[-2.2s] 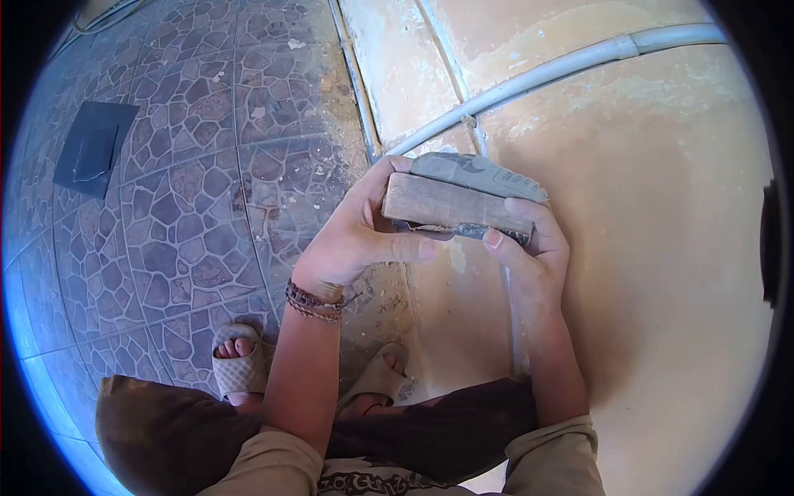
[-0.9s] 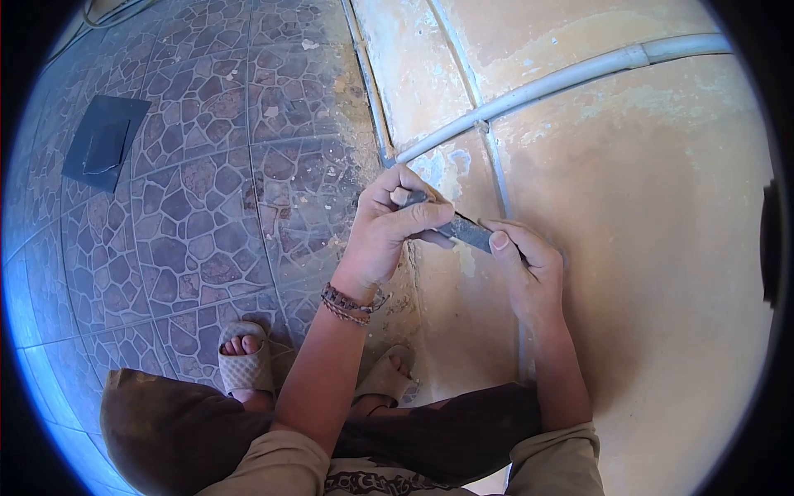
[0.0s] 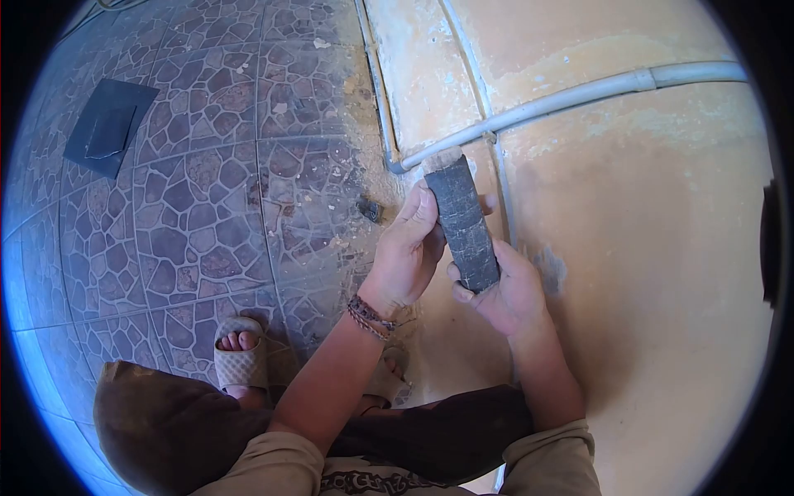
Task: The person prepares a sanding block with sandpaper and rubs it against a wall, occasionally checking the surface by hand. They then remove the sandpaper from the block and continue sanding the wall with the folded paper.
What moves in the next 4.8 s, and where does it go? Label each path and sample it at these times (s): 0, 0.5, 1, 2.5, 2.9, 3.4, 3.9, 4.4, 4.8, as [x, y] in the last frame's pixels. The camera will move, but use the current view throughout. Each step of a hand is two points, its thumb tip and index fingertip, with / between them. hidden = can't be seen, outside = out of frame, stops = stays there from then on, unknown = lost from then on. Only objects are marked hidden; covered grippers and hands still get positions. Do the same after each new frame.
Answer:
wooden sanding block wrapped in sandpaper: [462, 223] [431, 205] [443, 243] [466, 258] [470, 274] [460, 186] [469, 185] [476, 285] [465, 302]
left hand: [417, 181]/[463, 174] [396, 168]/[431, 174] [447, 244]/[434, 245] [475, 270]/[464, 264] [476, 281]/[468, 275] [470, 189]/[463, 196] [482, 198]/[472, 198] [485, 275]/[476, 277] [472, 291]/[461, 289]
right hand: [496, 234]/[464, 233] [456, 221]/[422, 225] [539, 314]/[544, 298] [611, 376]/[616, 368] [616, 373]/[620, 370] [611, 363]/[620, 354] [558, 306]/[561, 297] [544, 266]/[546, 255] [512, 318]/[509, 309]

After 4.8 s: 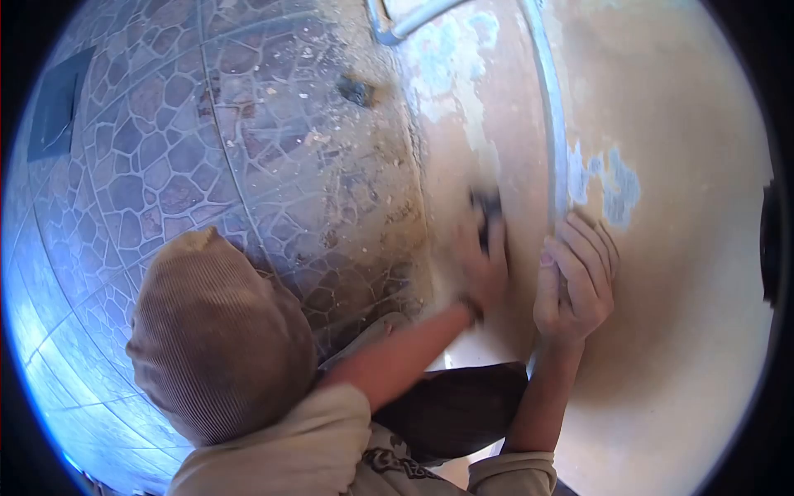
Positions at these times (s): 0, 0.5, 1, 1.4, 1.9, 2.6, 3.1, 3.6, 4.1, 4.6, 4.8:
wooden sanding block wrapped in sandpaper: [486, 213] [475, 206] [444, 131] [450, 163] [441, 125] [459, 172] [463, 194] [446, 189] [444, 177] [438, 200] [435, 165]
left hand: [496, 199]/[481, 193] [481, 200]/[472, 192] [452, 143]/[440, 133] [462, 176]/[437, 152] [458, 141]/[433, 110] [475, 181]/[445, 155] [474, 213]/[453, 183] [456, 208]/[435, 177] [453, 197]/[436, 166] [445, 205]/[429, 178] [441, 181]/[423, 149]
right hand: [554, 254]/[553, 242] [584, 295]/[589, 285] [556, 269]/[560, 254] [551, 268]/[558, 254] [554, 274]/[559, 255] [552, 269]/[556, 248] [548, 271]/[554, 249] [535, 275]/[546, 252] [528, 291]/[536, 259] [511, 283]/[520, 237] [492, 287]/[504, 243]

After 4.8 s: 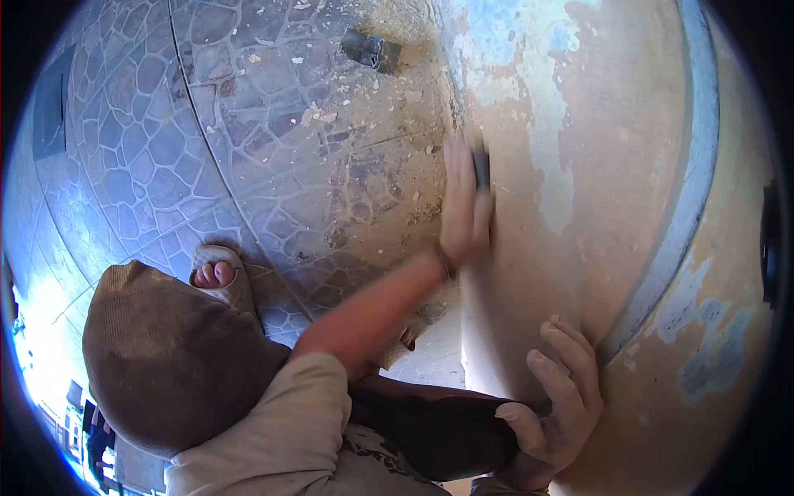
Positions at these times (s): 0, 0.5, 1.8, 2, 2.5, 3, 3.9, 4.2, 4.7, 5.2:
wooden sanding block wrapped in sandpaper: [480, 167] [476, 103] [469, 124] [455, 35] [460, 44] [460, 72] [452, 53] [474, 194] [472, 131] [473, 34]
left hand: [485, 191]/[466, 141] [484, 138]/[457, 83] [493, 159]/[451, 108] [468, 69]/[439, 28] [466, 77]/[444, 33] [476, 113]/[446, 65] [483, 113]/[440, 56] [495, 234]/[460, 179] [505, 173]/[455, 110] [530, 101]/[465, 36]
right hand: [491, 418]/[536, 353] [492, 388]/[531, 332] [477, 395]/[515, 324] [481, 397]/[520, 322] [477, 407]/[518, 328] [476, 417]/[520, 331] [472, 416]/[521, 329] [473, 419]/[519, 332] [474, 416]/[521, 327] [483, 421]/[533, 335]

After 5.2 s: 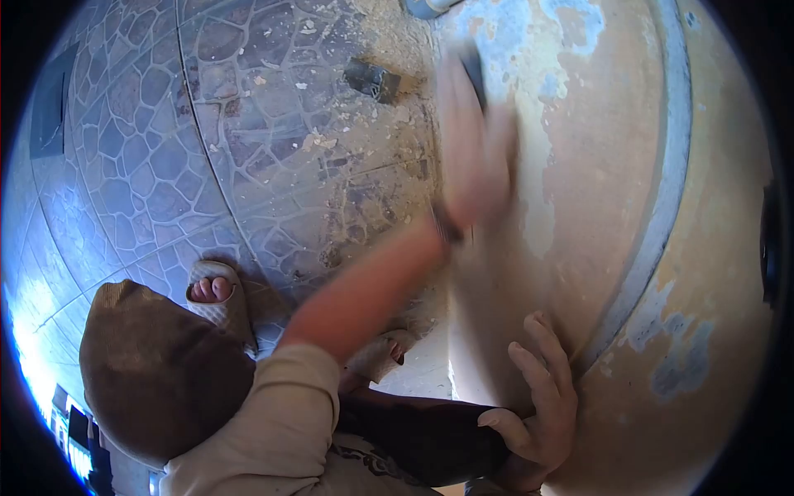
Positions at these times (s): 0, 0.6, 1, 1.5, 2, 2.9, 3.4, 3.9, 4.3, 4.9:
wooden sanding block wrapped in sandpaper: [470, 74] [495, 168] [483, 155] [491, 240] [488, 193] [482, 177] [507, 172] [511, 261] [524, 241] [537, 195]
left hand: [518, 138]/[463, 75] [527, 214]/[481, 156] [499, 194]/[466, 142] [497, 270]/[484, 223] [496, 221]/[480, 170] [493, 214]/[475, 162] [520, 216]/[502, 160] [517, 288]/[515, 227] [523, 286]/[525, 221] [541, 228]/[538, 157]
right hand: [475, 423]/[517, 347] [480, 459]/[534, 386] [494, 472]/[549, 414] outside/[548, 457] outside/[553, 444] [531, 495]/[580, 438] [530, 488]/[577, 424] outside/[586, 437] outside/[588, 441] outside/[596, 451]

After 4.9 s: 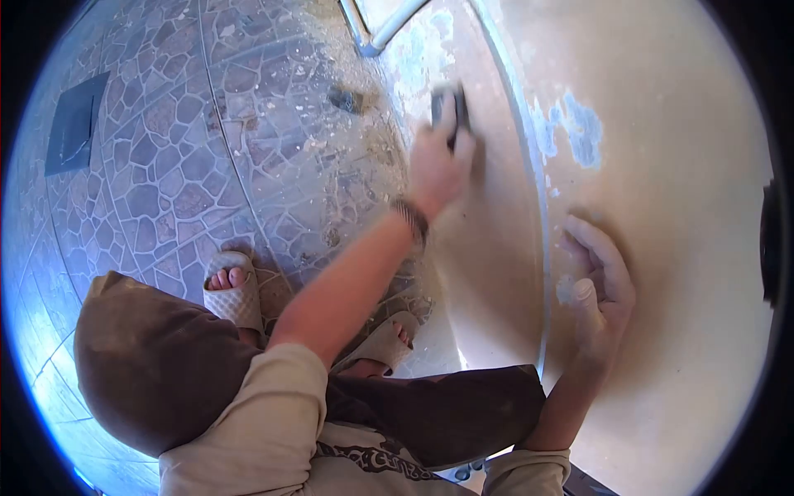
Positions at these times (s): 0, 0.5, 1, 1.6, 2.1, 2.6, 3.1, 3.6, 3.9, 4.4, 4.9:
wooden sanding block wrapped in sandpaper: [450, 112] [433, 37] [442, 91] [455, 138] [461, 126] [455, 98] [446, 97] [449, 118] [459, 156] [455, 130] [447, 101]
left hand: [460, 127]/[444, 94] [461, 65]/[439, 40] [456, 109]/[441, 83] [466, 147]/[451, 118] [474, 137]/[457, 110] [472, 107]/[455, 84] [461, 115]/[444, 88] [460, 138]/[448, 108] [468, 175]/[463, 144] [468, 150]/[457, 119] [463, 119]/[449, 91]
right hand: [581, 284]/[583, 226] [573, 279]/[573, 224] [576, 300]/[568, 236] [575, 298]/[568, 236] [575, 299]/[562, 233] [501, 271]/[507, 224] [487, 268]/[489, 225] [485, 266]/[489, 221] [491, 250]/[493, 210] [490, 256]/[493, 214] [492, 260]/[494, 215]

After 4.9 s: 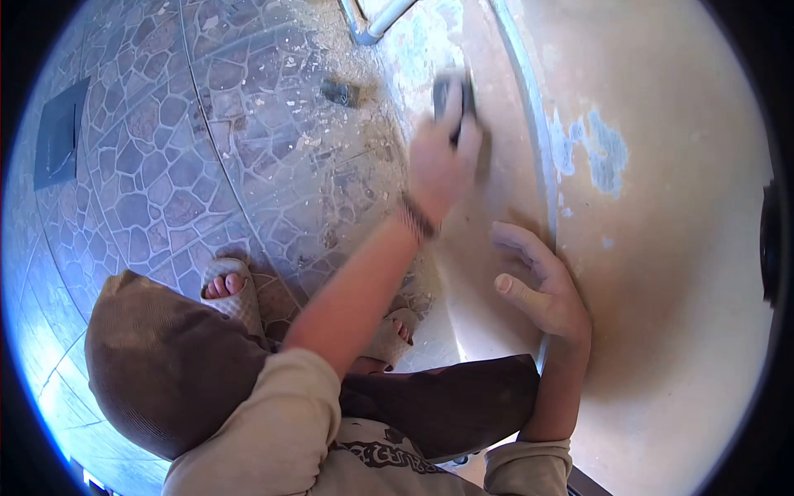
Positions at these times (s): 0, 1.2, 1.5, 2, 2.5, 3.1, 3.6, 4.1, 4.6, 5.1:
wooden sanding block wrapped in sandpaper: [454, 102] [440, 57] [440, 40] [440, 17] [491, 141] [590, 258] [673, 354] [678, 422] [675, 454] [651, 471]
left hand: [471, 123]/[456, 90] [461, 73]/[443, 51] [463, 57]/[447, 43] [461, 26]/[445, 18] [490, 122]/[490, 119] [468, 55]/[480, 46] [682, 273]/[688, 187] [723, 257]/[746, 175] [574, 353]/[594, 335] [659, 361]/[691, 321]
right hand: [498, 286]/[501, 231] [496, 286]/[499, 233] [495, 285]/[497, 233] [498, 283]/[501, 231] [524, 300]/[539, 238] [585, 299]/[579, 278] [657, 374]/[665, 348] [667, 420]/[684, 381] [671, 457]/[678, 431] [647, 477]/[659, 458]

